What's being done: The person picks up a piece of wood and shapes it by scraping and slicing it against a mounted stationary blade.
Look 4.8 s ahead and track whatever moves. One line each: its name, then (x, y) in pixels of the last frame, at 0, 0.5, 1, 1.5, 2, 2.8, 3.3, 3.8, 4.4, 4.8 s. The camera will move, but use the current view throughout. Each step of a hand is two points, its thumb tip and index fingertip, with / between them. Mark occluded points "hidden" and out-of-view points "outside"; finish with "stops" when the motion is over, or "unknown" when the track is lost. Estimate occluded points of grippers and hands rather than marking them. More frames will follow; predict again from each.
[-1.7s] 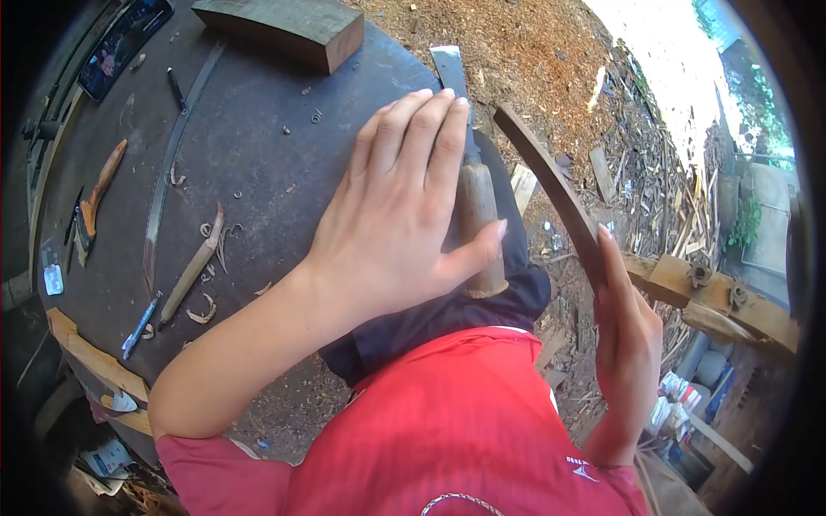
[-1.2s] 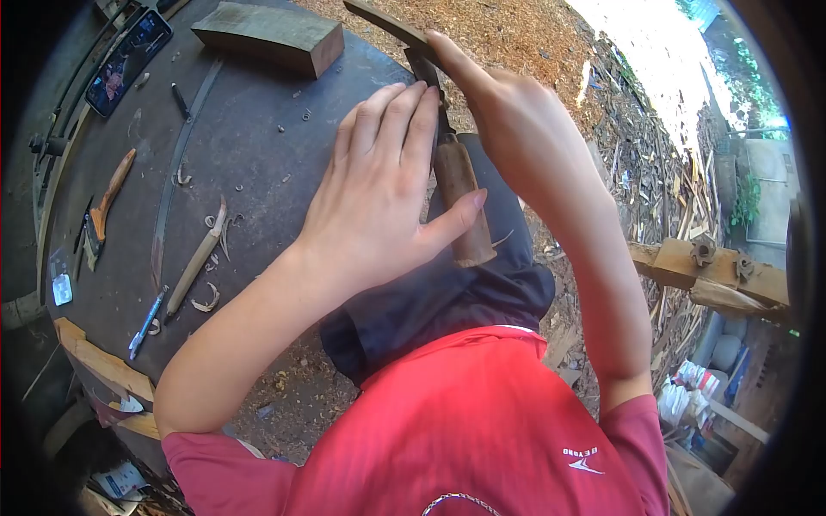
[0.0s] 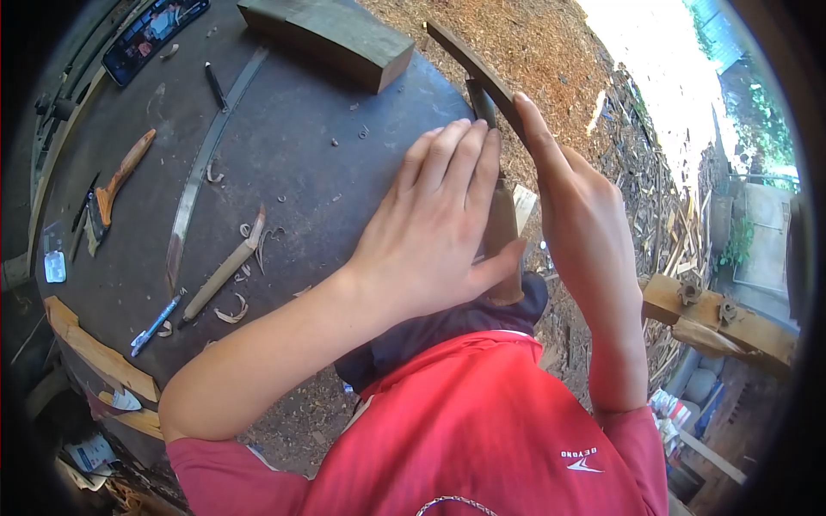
long curved wooden strip: (503, 101) (499, 102) (511, 121) (496, 88) (567, 203) (479, 147) stops
left hand: (514, 243)/(493, 132) (515, 251)/(485, 131) (514, 253)/(496, 137) (510, 246)/(495, 132) (514, 246)/(488, 134) (461, 126)/(488, 138) (460, 131)/(480, 151) (463, 132)/(482, 153) (470, 137)/(484, 150) (470, 137)/(485, 153)
right hand: (546, 176)/(523, 87) (546, 193)/(535, 125) (541, 204)/(541, 144) (516, 136)/(507, 75) (586, 274)/(589, 202) (530, 238)/(548, 163) (532, 232)/(544, 185) (532, 230)/(540, 184) stops

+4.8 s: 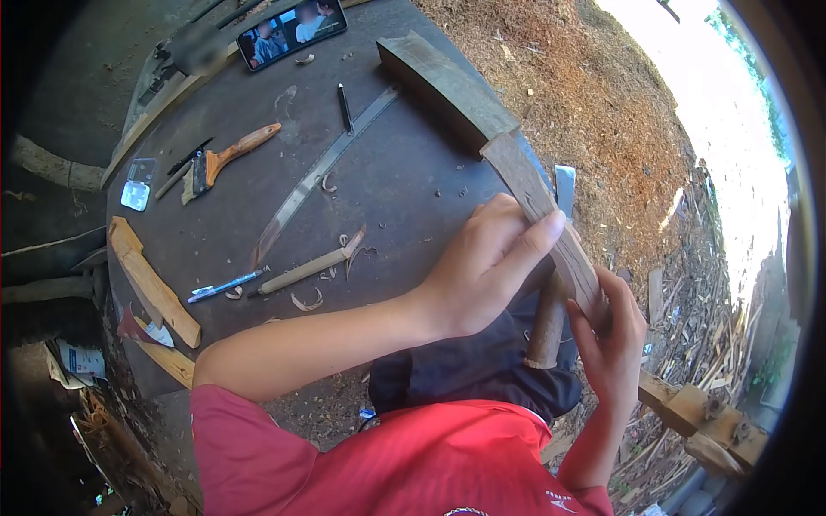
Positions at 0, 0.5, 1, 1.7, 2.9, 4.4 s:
long curved wooden strip: (552, 228) (551, 229) (550, 230) (575, 157) (604, 265) (591, 211)
left hand: (548, 221)/(557, 236) (543, 216)/(555, 233) (523, 185)/(558, 220) (559, 299)/(562, 219) stops
right hand: (578, 314)/(591, 271) (577, 311)/(594, 269) (578, 328)/(596, 310) (589, 202)/(586, 153) (613, 341)/(624, 288) (603, 283)/(613, 236)

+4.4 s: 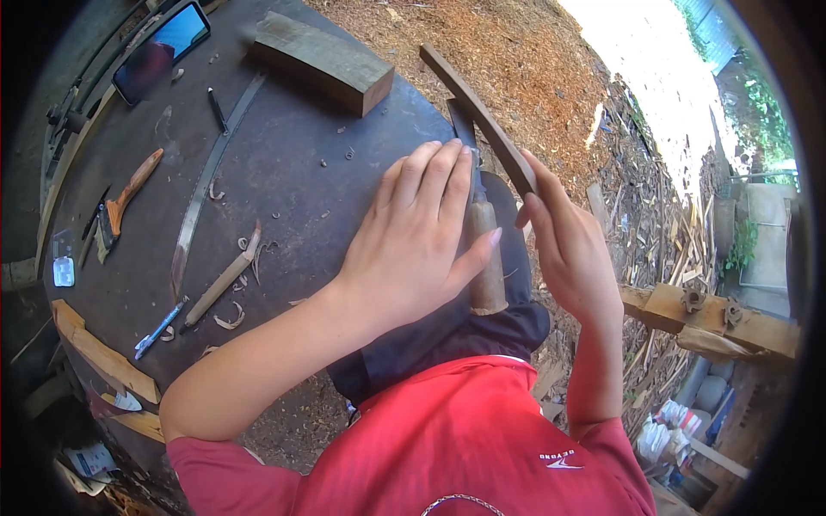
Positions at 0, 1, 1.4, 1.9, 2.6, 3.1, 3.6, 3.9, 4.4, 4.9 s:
long curved wooden strip: (497, 134) (532, 164) (550, 211) (498, 135) (488, 130) (490, 124) (486, 132) (543, 234) (482, 117) (510, 166)
right hand: (532, 205)/(529, 154) (550, 225)/(544, 170) (573, 272)/(566, 220) (526, 189)/(513, 123) (530, 204)/(521, 138) (519, 180)/(510, 110) (514, 205)/(501, 125) (563, 276)/(560, 209) (515, 182)/(501, 119) (529, 225)/(515, 155)

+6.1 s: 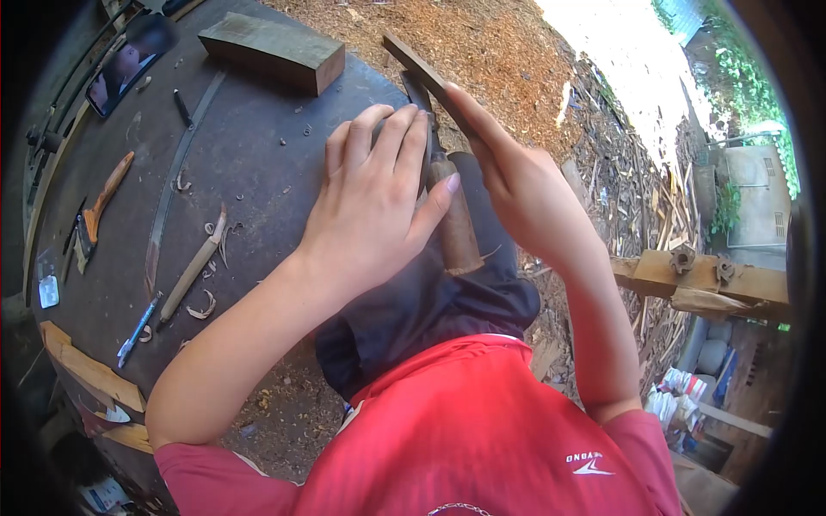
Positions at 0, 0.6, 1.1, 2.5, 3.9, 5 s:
long curved wooden strip: (449, 101) (478, 144) (411, 67) (476, 124) (427, 81) (459, 102)
right hand: (477, 148)/(456, 94) (501, 180)/(480, 117) (452, 113)/(430, 67) (504, 164)/(480, 107) (467, 131)/(446, 80) (476, 135)/(452, 90)

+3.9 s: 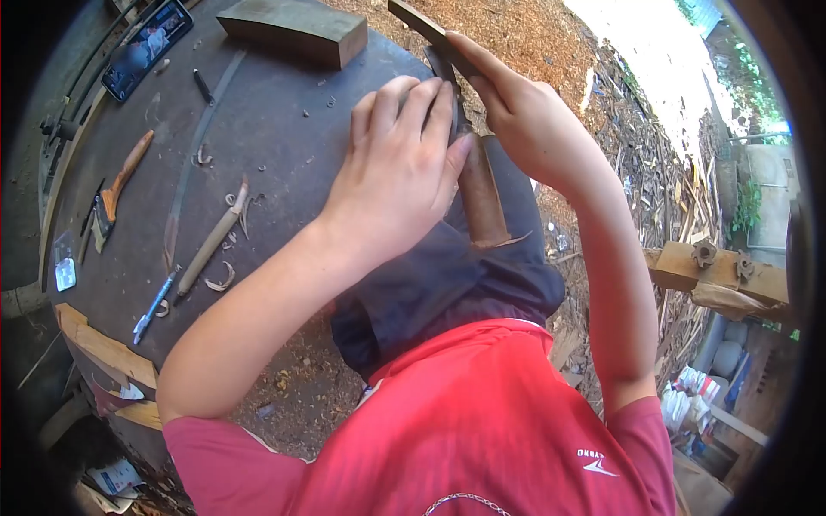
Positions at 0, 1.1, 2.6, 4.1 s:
long curved wooden strip: (452, 54) (485, 75) (531, 130) (427, 32)
right hand: (492, 103)/(471, 54) (502, 107)/(477, 63) (550, 187)/(537, 125) (437, 48)/(413, 15)

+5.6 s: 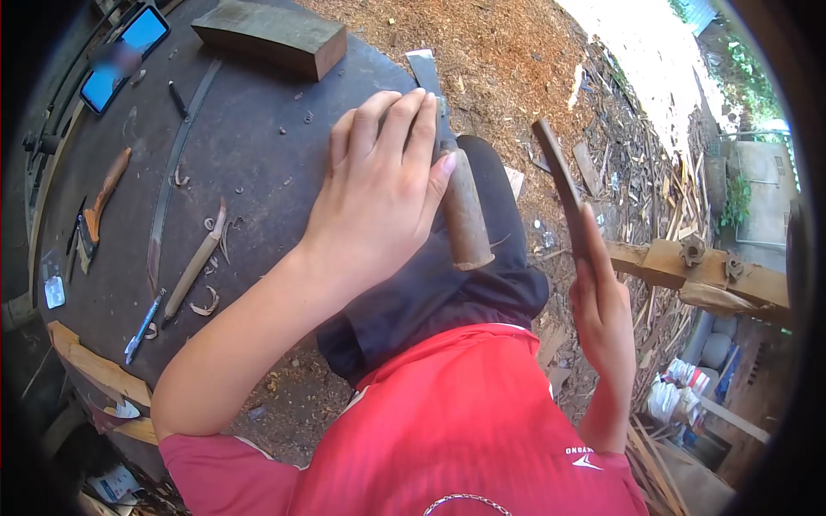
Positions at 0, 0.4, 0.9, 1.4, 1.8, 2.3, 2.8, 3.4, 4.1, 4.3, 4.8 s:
long curved wooden strip: (574, 213) (507, 118) (473, 131) (507, 136) (552, 147) (564, 147) (484, 52) (415, 29) (411, 31) (410, 32) (396, 32)
left hand: (445, 161)/(428, 102) (451, 148)/(422, 76) (351, 72)/(388, 68) (374, 86)/(398, 93) (386, 94)/(394, 98) (376, 88)/(388, 90) (438, 145)/(433, 93) (458, 181)/(449, 116) (459, 183)/(447, 119) (459, 183)/(445, 118) (456, 181)/(439, 105)
right hand: (579, 266)/(583, 207) (536, 206)/(552, 144) (531, 196)/(530, 138) (561, 175)/(588, 160) (575, 170)/(636, 132) (590, 172)/(650, 136) (512, 101)/(522, 125) (440, 55)/(441, 31) (441, 55)/(430, 25) (439, 54)/(429, 23) (427, 50)/(415, 21)

